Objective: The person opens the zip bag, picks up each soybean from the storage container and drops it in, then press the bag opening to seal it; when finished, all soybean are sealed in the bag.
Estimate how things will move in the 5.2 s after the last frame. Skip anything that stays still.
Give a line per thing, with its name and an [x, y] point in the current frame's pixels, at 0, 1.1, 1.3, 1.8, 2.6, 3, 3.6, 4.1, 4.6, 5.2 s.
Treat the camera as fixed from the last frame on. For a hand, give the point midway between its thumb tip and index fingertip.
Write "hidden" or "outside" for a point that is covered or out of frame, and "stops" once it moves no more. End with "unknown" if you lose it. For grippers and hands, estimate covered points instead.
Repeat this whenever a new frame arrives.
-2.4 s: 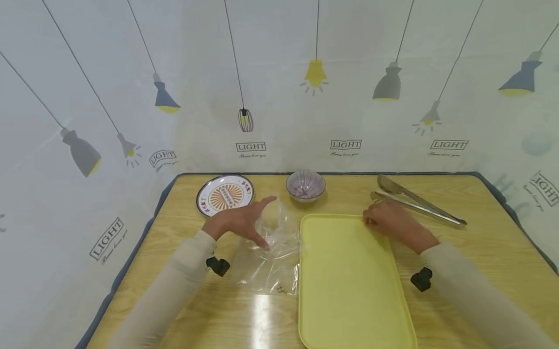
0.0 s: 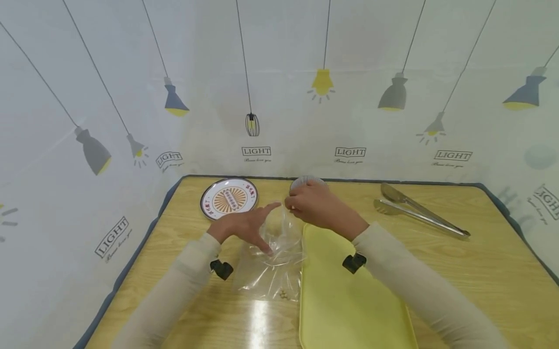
soybean: hidden hidden hidden hidden hidden [363, 226] [344, 210] [321, 204] [289, 207] [277, 220]
right hand: [292, 210] [305, 209] [323, 211] [364, 223] [367, 222] [363, 222] [341, 212] [319, 206] [291, 207] [280, 219]

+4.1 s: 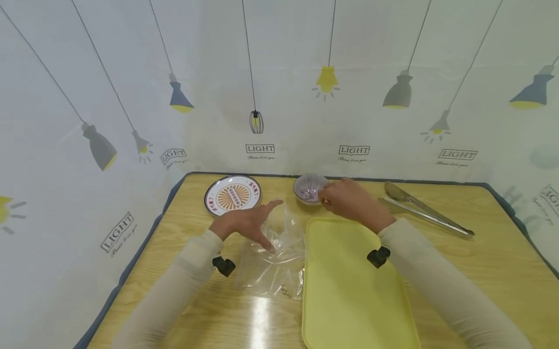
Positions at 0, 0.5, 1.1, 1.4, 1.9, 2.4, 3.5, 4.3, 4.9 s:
soybean: [325, 202] [292, 205] [281, 218] hidden hidden hidden hidden hidden hidden
soybean: hidden hidden hidden hidden hidden hidden [373, 227] [356, 209] [325, 199]
right hand: [323, 204] [295, 204] [283, 217] [288, 213] [331, 206] [372, 222] [373, 223] [352, 211] [323, 201]

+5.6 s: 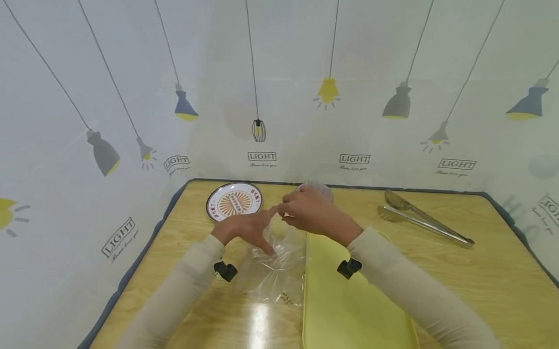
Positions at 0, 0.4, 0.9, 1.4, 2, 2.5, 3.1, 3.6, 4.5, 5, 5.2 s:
soybean: hidden hidden hidden hidden hidden [377, 236] [376, 225] [365, 210] [288, 215] hidden hidden
right hand: [284, 217] [289, 219] [323, 217] [371, 230] [378, 233] [379, 232] [371, 226] [360, 213] [288, 214] [290, 213] [300, 208]

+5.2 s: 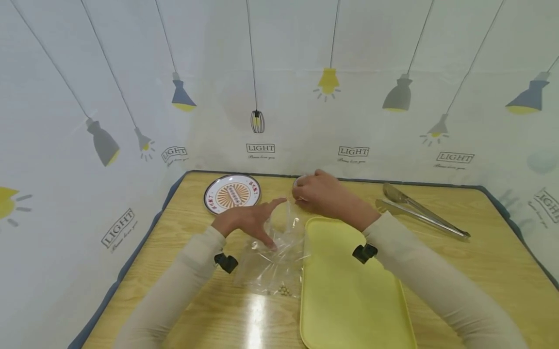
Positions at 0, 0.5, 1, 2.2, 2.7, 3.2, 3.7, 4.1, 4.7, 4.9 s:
soybean: hidden hidden hidden [375, 227] [371, 213] [351, 203] [299, 206] [282, 214] hidden hidden
right hand: [299, 201] [325, 200] [364, 214] [375, 222] [367, 214] [347, 206] [300, 205] [281, 214] [291, 214] [306, 211]

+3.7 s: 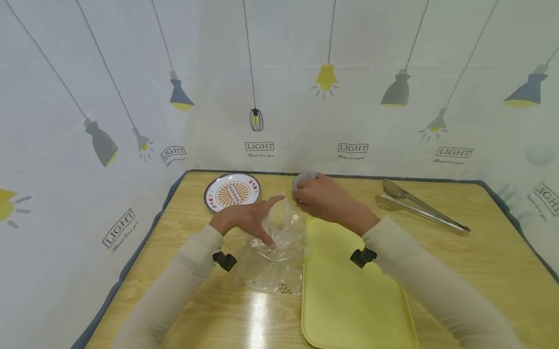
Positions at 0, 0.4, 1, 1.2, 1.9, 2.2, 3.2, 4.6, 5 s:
soybean: [299, 204] [282, 212] hidden hidden hidden hidden hidden hidden hidden
soybean: hidden hidden hidden hidden hidden hidden [376, 223] [312, 195] [280, 214]
right hand: [299, 203] [281, 212] [291, 212] [306, 209] [363, 216] [375, 221] [376, 221] [310, 199] [282, 215]

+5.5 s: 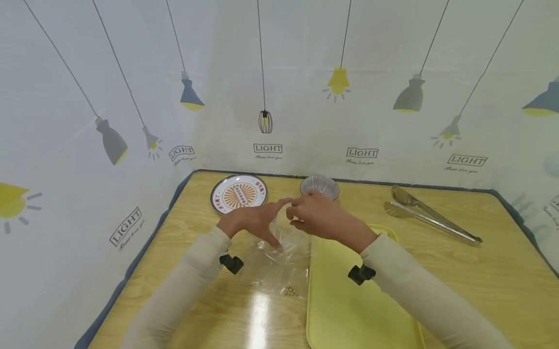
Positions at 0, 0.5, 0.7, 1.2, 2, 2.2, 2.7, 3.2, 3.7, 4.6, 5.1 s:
soybean: hidden hidden hidden hidden [391, 236] [391, 235] [389, 223] [357, 207] [315, 207] [286, 221] hidden
right hand: [293, 221] [327, 215] [347, 219] [385, 230] [390, 234] [390, 234] [383, 225] [352, 210] [314, 210] [287, 223] [314, 207]

